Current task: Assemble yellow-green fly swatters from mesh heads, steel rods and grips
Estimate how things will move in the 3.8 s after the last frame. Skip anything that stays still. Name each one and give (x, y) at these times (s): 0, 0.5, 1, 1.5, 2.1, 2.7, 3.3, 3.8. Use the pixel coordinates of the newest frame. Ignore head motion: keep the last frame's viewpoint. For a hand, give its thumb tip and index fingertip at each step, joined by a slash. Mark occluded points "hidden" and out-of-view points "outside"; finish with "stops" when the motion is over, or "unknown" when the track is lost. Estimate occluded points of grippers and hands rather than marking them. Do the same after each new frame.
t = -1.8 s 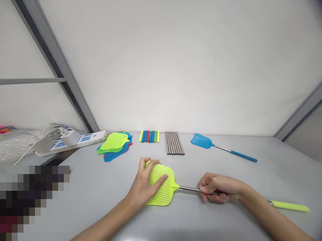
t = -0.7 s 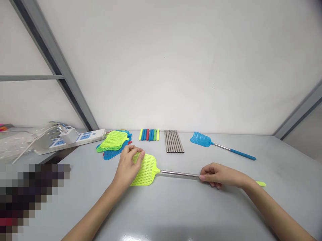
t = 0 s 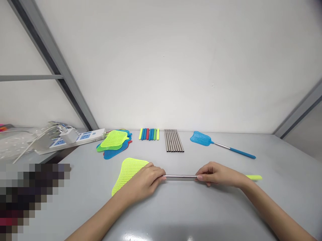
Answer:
yellow-green fly swatter with steel rod: (185, 177) (183, 175) (181, 173) (180, 172) (181, 177) (187, 186) (191, 196) (189, 196)
left hand: (166, 177)/(164, 185) (161, 172)/(158, 183) (158, 170)/(153, 181) (157, 170)/(151, 180) (161, 176)/(155, 185) (169, 186)/(166, 193) (174, 199)/(173, 203) (180, 199)/(177, 205)
right hand: (199, 178)/(207, 187) (200, 164)/(202, 177) (200, 160)/(205, 173) (202, 160)/(208, 171) (196, 174)/(204, 183) (191, 184)/(196, 196) (190, 195)/(197, 208) (189, 196)/(193, 210)

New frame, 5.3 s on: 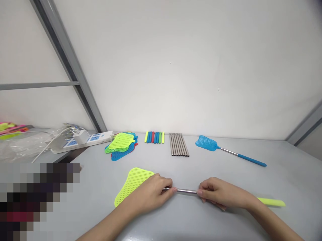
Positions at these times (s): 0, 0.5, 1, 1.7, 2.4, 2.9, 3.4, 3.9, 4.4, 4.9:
yellow-green fly swatter with steel rod: (194, 192) (192, 193) (190, 192) (193, 185) (192, 186) (194, 193) (195, 198) (195, 196) (195, 195) (194, 188)
left hand: (175, 188)/(166, 197) (178, 190)/(169, 198) (181, 190)/(170, 196) (174, 182)/(176, 185) (175, 187)/(167, 196) (179, 195)/(170, 202) (180, 198)/(171, 204) (179, 195)/(170, 201) (178, 194)/(168, 199) (173, 186)/(165, 193)
right hand: (199, 193)/(208, 204) (197, 191)/(205, 204) (194, 192)/(200, 204) (196, 184)/(201, 195) (201, 185)/(204, 193) (200, 193)/(207, 206) (197, 194)/(206, 212) (198, 194)/(205, 207) (200, 193)/(206, 206) (203, 188)/(211, 199)

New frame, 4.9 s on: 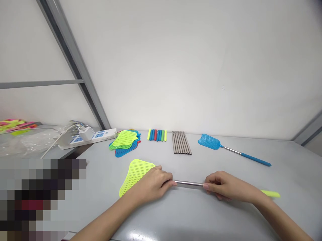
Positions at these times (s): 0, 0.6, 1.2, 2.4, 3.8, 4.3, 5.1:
yellow-green fly swatter with steel rod: (196, 184) (198, 189) (199, 194) (196, 186) (200, 198) (195, 190) (196, 181)
left hand: (176, 182)/(168, 189) (178, 189)/(171, 195) (180, 193)/(174, 198) (175, 186)/(165, 193) (180, 197)/(170, 202) (179, 192)/(169, 196) (173, 181)/(167, 184)
right hand: (205, 184)/(213, 195) (207, 188)/(216, 202) (211, 197)/(217, 205) (204, 188)/(214, 195) (205, 198)/(214, 213) (204, 200)/(203, 200) (206, 185)/(209, 190)

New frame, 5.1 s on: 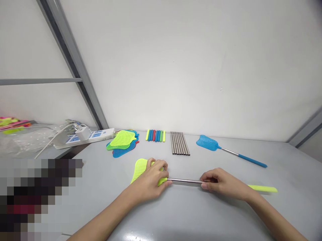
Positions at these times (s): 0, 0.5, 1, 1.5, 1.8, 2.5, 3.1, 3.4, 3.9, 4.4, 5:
yellow-green fly swatter with steel rod: (194, 182) (193, 186) (195, 190) (196, 191) (193, 185) (189, 184) (193, 190) (193, 191) (189, 186) (190, 187) (193, 175)
left hand: (171, 182)/(165, 185) (174, 188)/(165, 195) (178, 193)/(169, 198) (179, 192)/(171, 199) (179, 188)/(170, 195) (174, 187)/(164, 196) (175, 193)/(166, 199) (175, 193)/(167, 200) (174, 187)/(168, 192) (172, 191)/(174, 174) (154, 155)/(149, 149)
right hand: (204, 186)/(206, 192) (199, 183)/(204, 193) (198, 186)/(205, 200) (198, 186)/(202, 201) (202, 188)/(202, 185) (202, 182)/(205, 189) (201, 188)/(207, 200) (200, 188)/(206, 201) (198, 184)/(202, 196) (198, 187)/(202, 197) (201, 176)/(203, 185)

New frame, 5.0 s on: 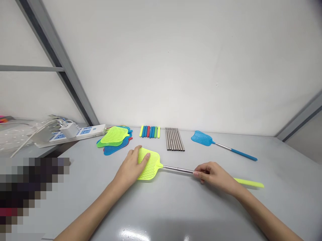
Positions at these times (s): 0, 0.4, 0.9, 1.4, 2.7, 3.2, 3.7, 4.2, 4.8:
yellow-green fly swatter with steel rod: (188, 171) (189, 174) (191, 178) (194, 179) (198, 180) (198, 179) (201, 183) (202, 184) (199, 183)
left hand: (148, 153)/(142, 146) (150, 156)/(144, 150) (153, 159)/(146, 151) (157, 162)/(150, 153) (163, 164)/(156, 153) (160, 161)/(156, 152) (163, 165)/(157, 155) (166, 167)/(160, 156) (163, 164)/(159, 154)
right hand: (196, 172)/(197, 181) (196, 176)/(199, 185) (196, 178)/(201, 189) (196, 178)/(204, 189) (195, 176)/(201, 189) (191, 178)/(194, 185) (190, 178)/(196, 189) (189, 180)/(195, 191) (185, 178)/(192, 189)

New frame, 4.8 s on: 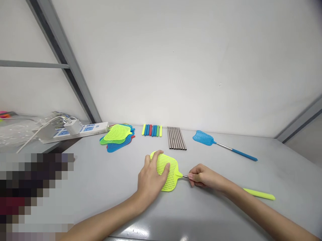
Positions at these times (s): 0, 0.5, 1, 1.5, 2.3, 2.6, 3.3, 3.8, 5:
yellow-green fly swatter with steel rod: (202, 181) (192, 165) (188, 164) (180, 155) (176, 148) (173, 151) (172, 157) (171, 159) (171, 163)
left hand: (166, 162)/(163, 152) (163, 148)/(159, 142) (158, 145)/(158, 140) (149, 137)/(148, 133) (140, 133)/(140, 131) (141, 136)/(139, 135) (168, 158)/(167, 161) (166, 159)/(160, 166) (169, 165)/(162, 169)
right hand: (188, 176)/(194, 186) (179, 161)/(184, 169) (177, 160)/(177, 169) (185, 156)/(186, 164) (200, 152)/(204, 156) (197, 154)/(199, 158) (194, 162)/(193, 163) (198, 157)/(200, 162) (200, 162)/(201, 170)

